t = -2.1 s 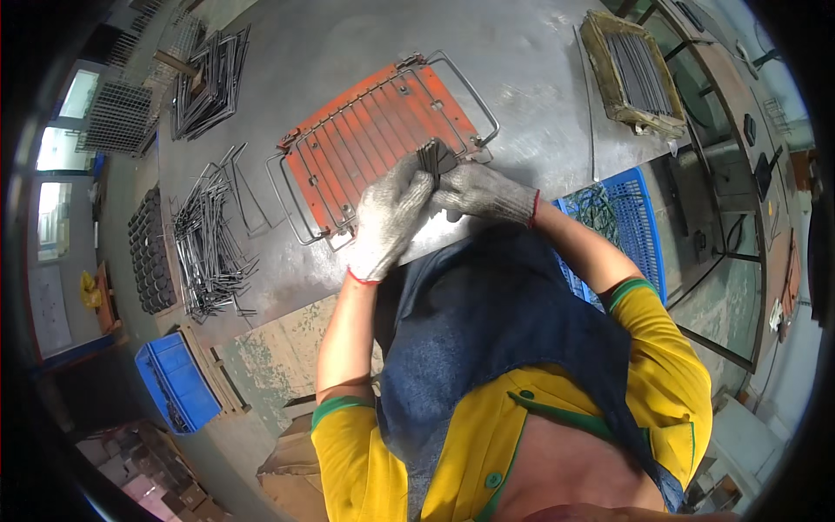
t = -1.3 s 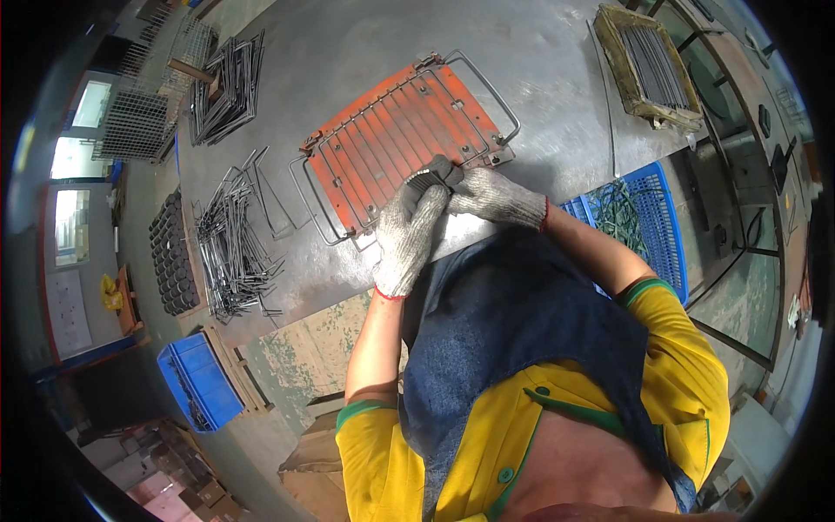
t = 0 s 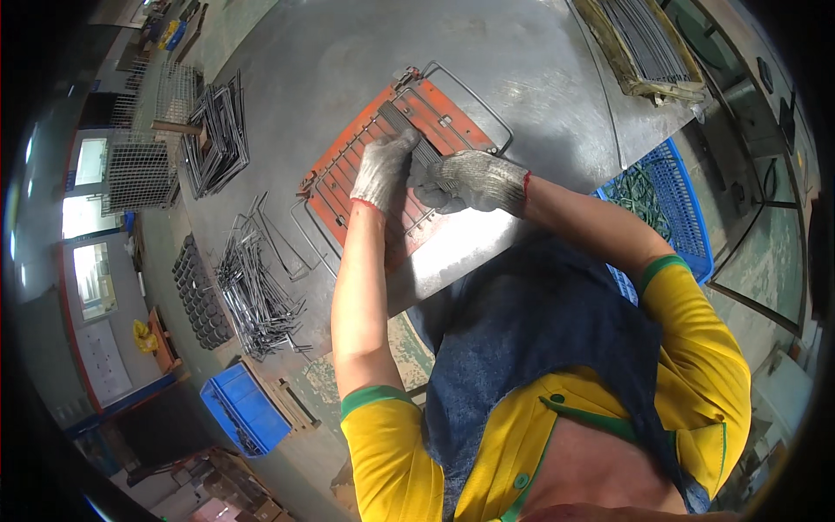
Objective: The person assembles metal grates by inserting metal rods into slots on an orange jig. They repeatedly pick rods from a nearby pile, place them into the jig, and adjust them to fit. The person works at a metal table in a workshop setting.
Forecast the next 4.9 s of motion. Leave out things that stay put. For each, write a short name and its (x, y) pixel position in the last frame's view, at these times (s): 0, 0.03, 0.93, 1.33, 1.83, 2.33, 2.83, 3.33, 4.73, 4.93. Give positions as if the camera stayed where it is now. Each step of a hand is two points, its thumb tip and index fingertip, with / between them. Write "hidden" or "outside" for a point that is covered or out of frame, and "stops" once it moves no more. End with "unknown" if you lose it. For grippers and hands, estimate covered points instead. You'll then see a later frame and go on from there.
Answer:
red-orange jig with metal handles: (395, 159) (395, 159) (402, 167) (402, 169) (401, 172) (400, 169) (400, 174) stops
bundle of straight metal rods: (412, 141) (413, 139) (408, 166) (401, 173) (397, 179) (396, 176) (397, 177) (388, 187) stops
U-shaped bent wire: (275, 240) (275, 240) (275, 240) (275, 240) (275, 240) (275, 240) (275, 240) (296, 240) (455, 170) (453, 162)
left hand: (411, 130)/(409, 139) (413, 131)/(403, 138) (413, 174)/(406, 142) (421, 181)/(410, 149) (394, 204)/(374, 168) (395, 201)/(376, 165) (384, 210)/(363, 177) (288, 218)/(279, 215) (437, 143)/(448, 144) (441, 138)/(448, 146)
right hand: (422, 170)/(413, 176) (421, 171)/(413, 177) (480, 126)/(481, 106) (486, 121)/(480, 102) (486, 112)/(483, 98) (486, 111)/(484, 92) (485, 110)/(483, 95) (498, 117)/(495, 97) (488, 168)/(480, 165) (479, 172)/(474, 157)

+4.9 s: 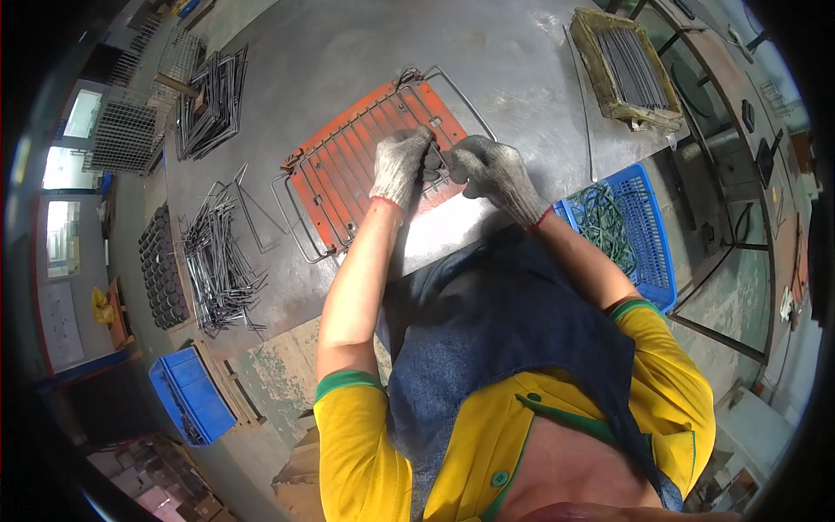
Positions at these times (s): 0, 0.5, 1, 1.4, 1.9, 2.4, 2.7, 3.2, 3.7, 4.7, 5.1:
U-shaped bent wire: (434, 151) (424, 140) (427, 133) (432, 128) (432, 128) (432, 128) (432, 128) (432, 128) (432, 128) (432, 128) (440, 92)
U-shaped bent wire: hidden hidden hidden hidden (240, 202) (248, 241) (329, 213) (319, 187) (323, 196) (326, 206) (320, 205)
left hand: (427, 132)/(432, 141) (443, 138)/(427, 119) (444, 136)/(427, 115) (419, 137)/(400, 117) (254, 219)/(247, 227) (228, 232)/(237, 231) (298, 197)/(316, 186) (343, 195)/(343, 195) (343, 205)/(331, 188) (339, 203)/(329, 191) (299, 233)/(288, 232)
right hand: (457, 167)/(454, 153) (459, 156)/(470, 129) (476, 148)/(480, 121) (494, 139)/(492, 122) (494, 141)/(493, 125) (537, 119)/(531, 103) (411, 222)/(403, 207) (374, 239)/(360, 227) (359, 254)/(358, 243) (323, 174)/(325, 168) (407, 117)/(401, 110)

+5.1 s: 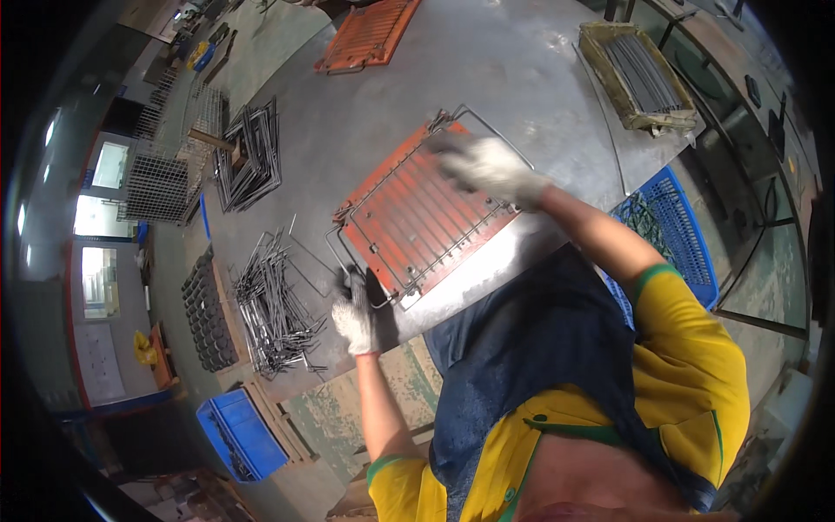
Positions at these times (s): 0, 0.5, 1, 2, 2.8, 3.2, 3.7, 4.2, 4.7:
red-orange jig with metal handles: (424, 209) (464, 145) outside outside outside outside hidden hidden hidden
bright orange jig with metal handles: (369, 31) (369, 31) (369, 31) (415, 167) (443, 194) (438, 187) stops
bundle of straight metal rods: (424, 209) (465, 139) outside outside outside hidden hidden hidden hidden
bundle of straight metal rods: hidden hidden hidden hidden (640, 59) (637, 58) (463, 218) (462, 217) (483, 241)
U-shaped bent wire: (476, 130) (479, 87) hidden hidden hidden hidden hidden hidden hidden
U-shaped bent wire: (372, 248) (449, 198) hidden hidden hidden hidden hidden hidden hidden
left hand: (354, 277)/(342, 276) (462, 215)/(476, 228) (316, 171)/(333, 159) (380, 254)/(398, 244) (348, 240)/(367, 239) (341, 237)/(327, 234) (488, 221)/(488, 200) (479, 225)/(479, 203) (498, 245)/(496, 227)
right hand: (450, 159)/(442, 151) (560, 191)/(553, 175) (561, 195)/(554, 176) (625, 79)/(633, 74) (637, 69)/(635, 77) (626, 53)/(610, 50) (486, 243)/(489, 225) (479, 239)/(472, 233) (488, 258)/(484, 248)

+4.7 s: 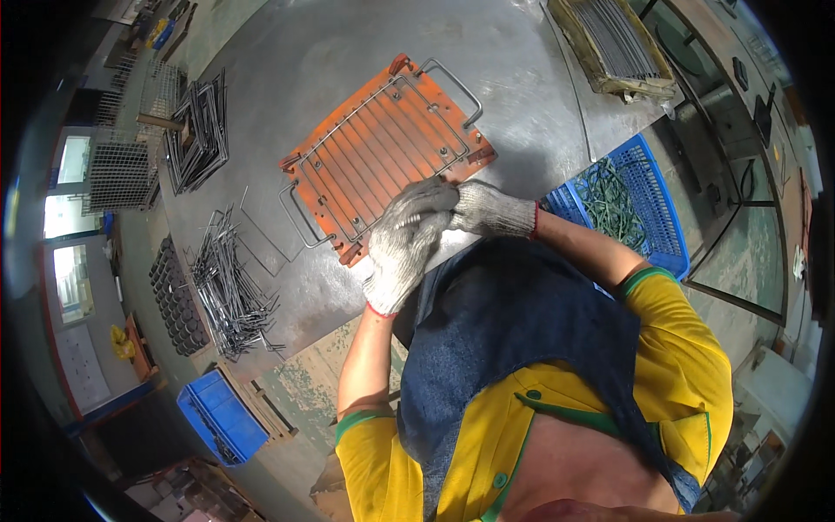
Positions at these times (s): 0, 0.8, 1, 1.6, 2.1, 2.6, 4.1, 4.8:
bundle of straight metal rods: (431, 209) (402, 125) (412, 130) (415, 150) (399, 156) (389, 156) (383, 151) (373, 161)
left hand: (443, 214)/(442, 194) (397, 119)/(392, 124) (413, 112)/(399, 96) (434, 118)/(420, 92) (400, 152)/(388, 123) (385, 176)/(381, 145) (429, 179)/(406, 149) (274, 220)/(266, 234)
right hand: (439, 225)/(434, 215) (420, 153)/(411, 163) (434, 161)/(414, 158) (460, 96)/(463, 93) (456, 99)/(459, 98) (458, 109)/(460, 100) (465, 95)/(464, 95) (471, 94)/(469, 87)

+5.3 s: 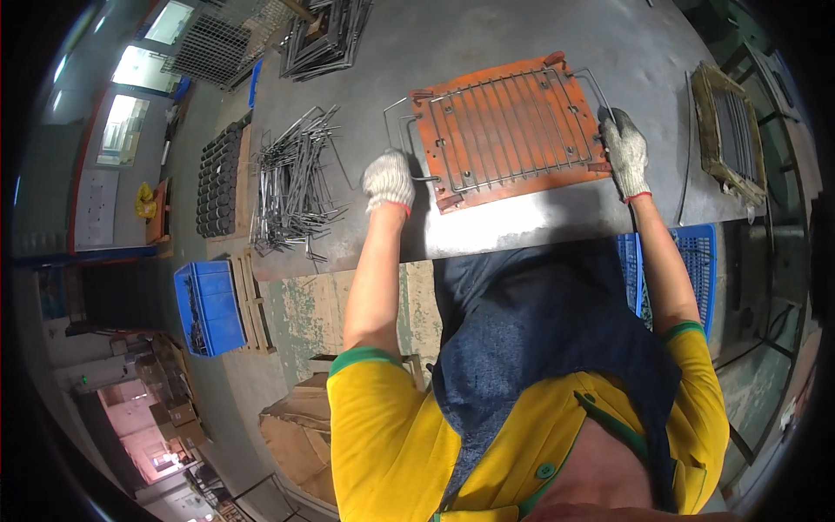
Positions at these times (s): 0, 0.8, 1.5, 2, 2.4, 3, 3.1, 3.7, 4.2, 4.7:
U-shaped bent wire: (388, 137) (465, 213) (575, 147) (567, 127) (564, 114) stops
U-shaped bent wire: hidden hidden hidden hidden hidden (331, 143) (339, 136) (447, 129) (448, 140) (450, 147)
left hand: (396, 165)/(391, 162) (439, 202)/(457, 194) (572, 144)/(572, 147) (570, 131)/(566, 103) (574, 129)/(566, 102) (343, 145)/(331, 155) (345, 146)/(338, 154) (462, 136)/(467, 145) (463, 147)/(457, 134) (461, 154)/(452, 133)
right hand: (606, 117)/(603, 113) (608, 164)/(611, 138) (579, 161)/(583, 152) (583, 158)/(587, 156) (593, 154)/(595, 130) (609, 148)/(607, 132) (615, 145)/(613, 129) (488, 195)/(468, 175) (466, 204)/(469, 196) (455, 209)/(465, 199)

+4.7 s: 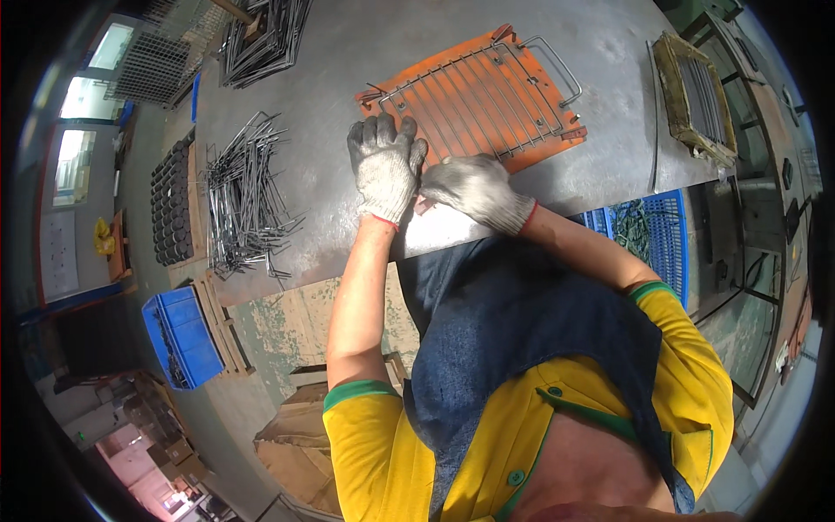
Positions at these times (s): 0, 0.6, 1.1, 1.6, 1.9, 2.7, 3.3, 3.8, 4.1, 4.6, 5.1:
red-orange jig with metal handles: hidden hidden outside outside outside (397, 16) (444, 103) (437, 131) (438, 127) (465, 127) (484, 119)
bright orange jig with metal handles: (471, 110) (471, 110) (476, 115) (532, 63) outside outside outside outside outside hidden hidden
bundle of straight metal rods: (471, 108) (471, 108) (478, 114) (534, 61) outside outside outside outside outside hidden hidden
bundle of straight metal rods: hidden hidden hidden hidden hidden hidden hidden hidden (699, 81) (718, 81) (510, 145)
U-shaped bent wire: (531, 85) (531, 85) (543, 87) (563, 25) hidden hidden hidden hidden hidden hidden hidden
U-shaped bent wire: (407, 137) (409, 144) (404, 146) (495, 102) hidden hidden hidden hidden hidden hidden hidden
left hand: (420, 143)/(409, 122) (253, 166)/(247, 176) (365, 153)/(366, 169) (489, 119)/(501, 142) (563, 87)/(555, 91) (374, 55)/(389, 49) (355, 173)/(376, 167) (345, 183)/(363, 180) (341, 163)/(360, 167) (341, 151)/(340, 142) (536, 150)/(534, 133)
right hand: (421, 203)/(430, 190) (474, 192)/(468, 175) (500, 200)/(493, 186) (536, 200)/(535, 180) (537, 190)/(536, 173) (543, 188)/(539, 172) (689, 93)/(691, 98) (680, 95)/(677, 95) (694, 92)/(689, 102) (711, 71)/(702, 68) (521, 180)/(520, 165)

